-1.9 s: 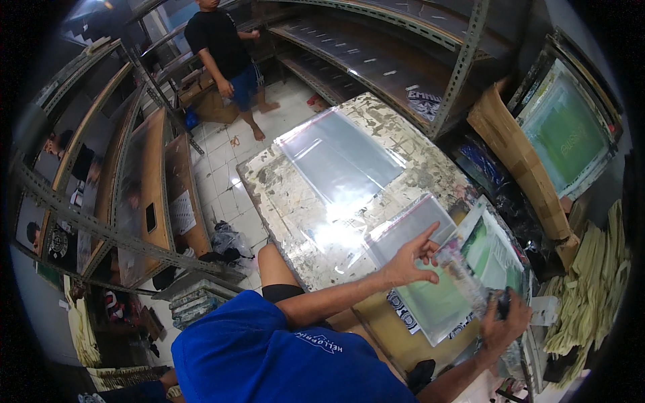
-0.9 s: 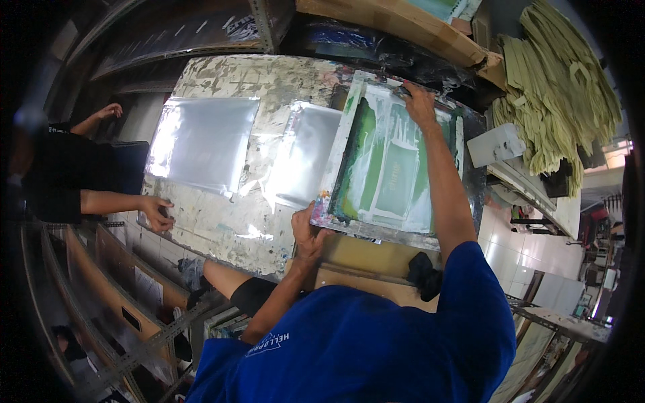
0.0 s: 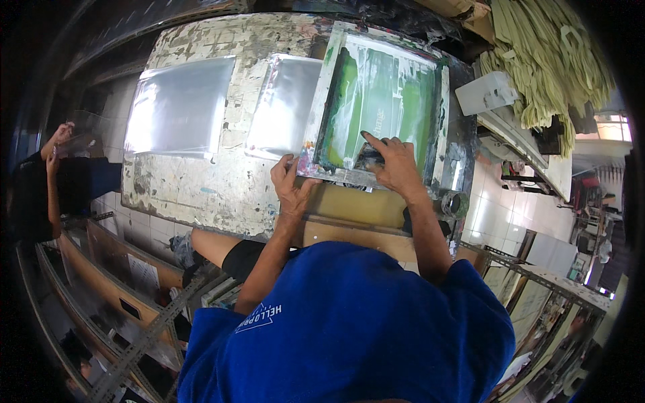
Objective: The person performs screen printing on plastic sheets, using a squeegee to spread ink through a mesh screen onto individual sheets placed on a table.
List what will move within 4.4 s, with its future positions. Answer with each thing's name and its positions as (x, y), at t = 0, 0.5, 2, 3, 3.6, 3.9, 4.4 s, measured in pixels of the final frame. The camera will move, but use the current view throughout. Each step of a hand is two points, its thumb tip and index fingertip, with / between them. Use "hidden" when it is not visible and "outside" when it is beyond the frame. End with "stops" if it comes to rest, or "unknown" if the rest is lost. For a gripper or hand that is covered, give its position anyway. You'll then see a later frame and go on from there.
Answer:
screen printing frame with green mesh: (380, 108) (373, 106) (387, 51) (389, 50) (392, 51) (383, 50) (385, 39)
small black squeegee: (371, 156) (387, 87) (449, 54) (449, 52) (451, 56) (446, 57) (439, 48)
clear plastic sheet: (285, 108) (285, 108) (338, 118) (196, 135) (195, 162) (187, 176) (187, 176)
left hand: (320, 179)/(301, 158) (321, 180)/(301, 159) (276, 144)/(271, 140) (162, 168)/(156, 167) (144, 177)/(130, 187) (101, 106)/(81, 117) (150, 75)/(129, 69)
right hand: (374, 164)/(366, 134) (390, 92)/(391, 70) (436, 60)/(447, 34) (436, 58)/(447, 32) (436, 60)/(447, 35) (434, 65)/(443, 36) (417, 60)/(433, 33)

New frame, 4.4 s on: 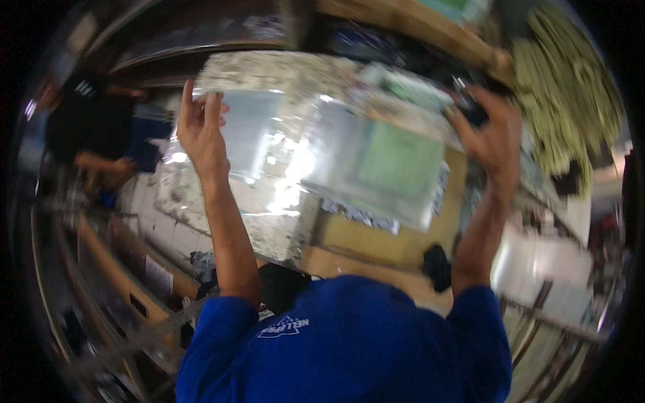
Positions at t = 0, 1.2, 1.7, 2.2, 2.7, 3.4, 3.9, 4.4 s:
screen printing frame with green mesh: (423, 96) (427, 116) (430, 118) (429, 148) (414, 163) (413, 157) (427, 141) (421, 98)
small black squeegee: (469, 106) hidden hidden (443, 166) (399, 202) (421, 145) (454, 161) (486, 102)
left hand: (215, 93)/(194, 82) (375, 209)/(362, 177) (375, 211)/(362, 178) (365, 195)/(334, 153) (354, 222)/(334, 194) (354, 221)/(335, 194) (336, 173)/(318, 151) (313, 185)/(310, 181)
right hand: (449, 116)/(464, 91) (455, 103)/(472, 103) (457, 107)/(474, 106) (429, 166)/(444, 147) (399, 208)/(399, 183) (423, 153)/(421, 138) (439, 159)/(455, 137) (470, 104)/(480, 82)

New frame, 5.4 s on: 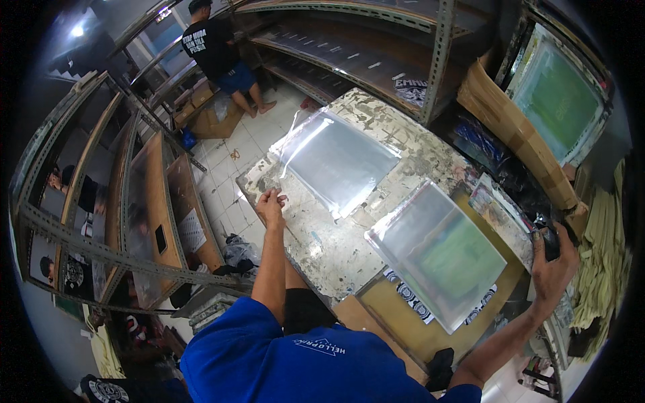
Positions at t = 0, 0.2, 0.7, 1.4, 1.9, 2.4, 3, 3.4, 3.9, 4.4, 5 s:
screen printing frame with green mesh: (506, 220) (507, 220) (509, 222) (510, 231) (520, 248) (508, 233) (509, 232) (510, 229) stops
small black squeegee: (548, 242) (550, 243) (549, 246) (532, 256) (521, 243) (530, 253) stops
clear plastic sheet: (317, 171) (313, 186) (311, 212) (351, 227) (351, 227) (351, 227) (351, 227) (351, 227) hidden hidden hidden
left hand: (274, 189)/(275, 187) (263, 193)/(264, 192) (267, 191)/(253, 191) (412, 183)/(415, 177) (413, 119)/(409, 103) (434, 55)/(418, 37) (436, 36)/(429, 18) (429, 41)/(422, 18) (436, 40)/(421, 16) (436, 48)/(417, 23) (438, 47)/(422, 23)
right hand: (539, 237)/(554, 223) (540, 237)/(554, 224) (539, 244)/(553, 227) (520, 257)/(540, 243) (507, 242)/(525, 240) (518, 254)/(537, 243) (519, 256)/(539, 244) (523, 254)/(540, 243) stops

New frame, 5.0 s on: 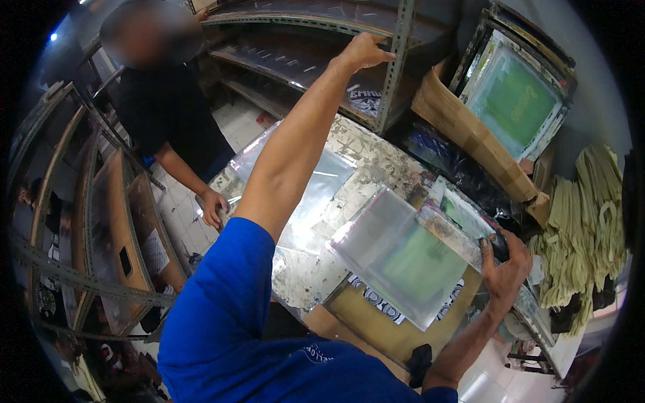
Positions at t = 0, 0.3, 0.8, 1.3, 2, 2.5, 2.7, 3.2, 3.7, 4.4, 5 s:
screen printing frame with green mesh: (466, 224) (465, 221) (466, 224) (469, 222) (468, 223) (466, 221) (463, 218) (481, 250) (472, 242) (438, 265) (436, 264)
small black squeegee: (498, 246) (497, 244) (498, 245) (496, 247) (497, 246) (496, 245) (494, 242) (472, 235) (487, 257) (428, 295) (437, 266)
left hand: (393, 58)/(378, 35) (394, 64)/(378, 35) (388, 57)/(367, 33) (397, 58)/(377, 30) (393, 55)/(375, 33) (392, 47)/(370, 23) (391, 47)/(369, 22) (482, 144)/(519, 116) (452, 377)/(486, 362) (370, 296)/(371, 264) (365, 298)/(360, 272)
right hand: (489, 245)/(502, 232) (486, 246)/(500, 233) (487, 245)/(501, 232) (485, 245)/(500, 233) (485, 245)/(502, 233) (485, 245)/(501, 232) (482, 246)/(498, 233) (461, 239)/(481, 233) (474, 253)/(492, 243) (429, 302)/(437, 284) (434, 275)/(444, 252)

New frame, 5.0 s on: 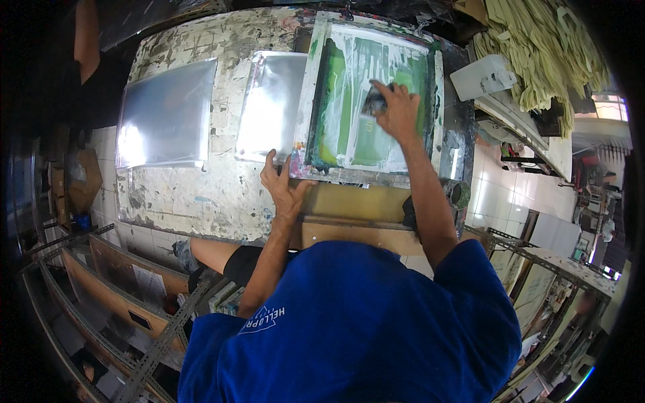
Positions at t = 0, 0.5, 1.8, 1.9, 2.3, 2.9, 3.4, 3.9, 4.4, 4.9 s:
screen printing frame with green mesh: (372, 101) (372, 98) (381, 38) (379, 41) (357, 51) (373, 109) (371, 103) (375, 98) (397, 52) (377, 30)
small black squeegee: (375, 102) (377, 104) hidden hidden hidden (365, 151) (378, 78) (381, 139) (446, 39) (446, 32)
clear plastic sheet: (272, 106) (272, 106) (293, 114) (260, 110) hidden hidden hidden hidden hidden hidden
clear plastic sheet: hidden hidden (360, 130) (360, 130) (360, 130) (360, 130) (360, 130) (360, 130) (328, 119) (319, 121)
left hand: (316, 180)/(292, 157) (316, 179)/(289, 156) (198, 123)/(198, 118) (177, 133)/(177, 129) (140, 155)/(126, 166) (311, 179)/(293, 155) (312, 180)/(292, 159) (310, 173)/(286, 150) (257, 151)/(246, 148) (241, 112)/(239, 113)
right hand: (377, 114)/(374, 83) (380, 113)/(378, 97) (422, 14)/outside (422, 15)/outside (419, 32)/(435, 16) (370, 154)/(366, 131) (382, 87)/(379, 62) (378, 149)/(379, 129) (417, 41)/(440, 24) (422, 39)/(443, 17)

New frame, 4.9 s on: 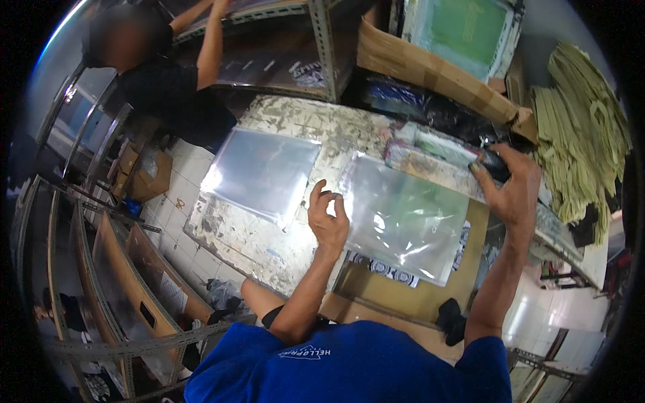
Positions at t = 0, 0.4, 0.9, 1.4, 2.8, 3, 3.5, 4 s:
screen printing frame with green mesh: (448, 161) (452, 165) (455, 162) (454, 160) (450, 156) (444, 146) (447, 151) (453, 162)
small black squeegee: (492, 164) (489, 168) (490, 166) (491, 166) (491, 196) (487, 187) (486, 194) (489, 177)
clear plastic sheet: (393, 222) (332, 215) (288, 232) stops
left hand: (336, 197)/(334, 197) (263, 194)/(262, 193) (233, 205)/(230, 205) (272, 146)/(258, 133) (279, 1)/outside outside/(272, 2) outside (311, 106)/(301, 83)
right hand: (476, 170)/(492, 152) (474, 173)/(491, 155) (476, 173)/(492, 153) (478, 173)/(491, 153) (483, 209)/(498, 177) (480, 191)/(494, 168) (480, 199)/(493, 171) (475, 187)/(491, 163)

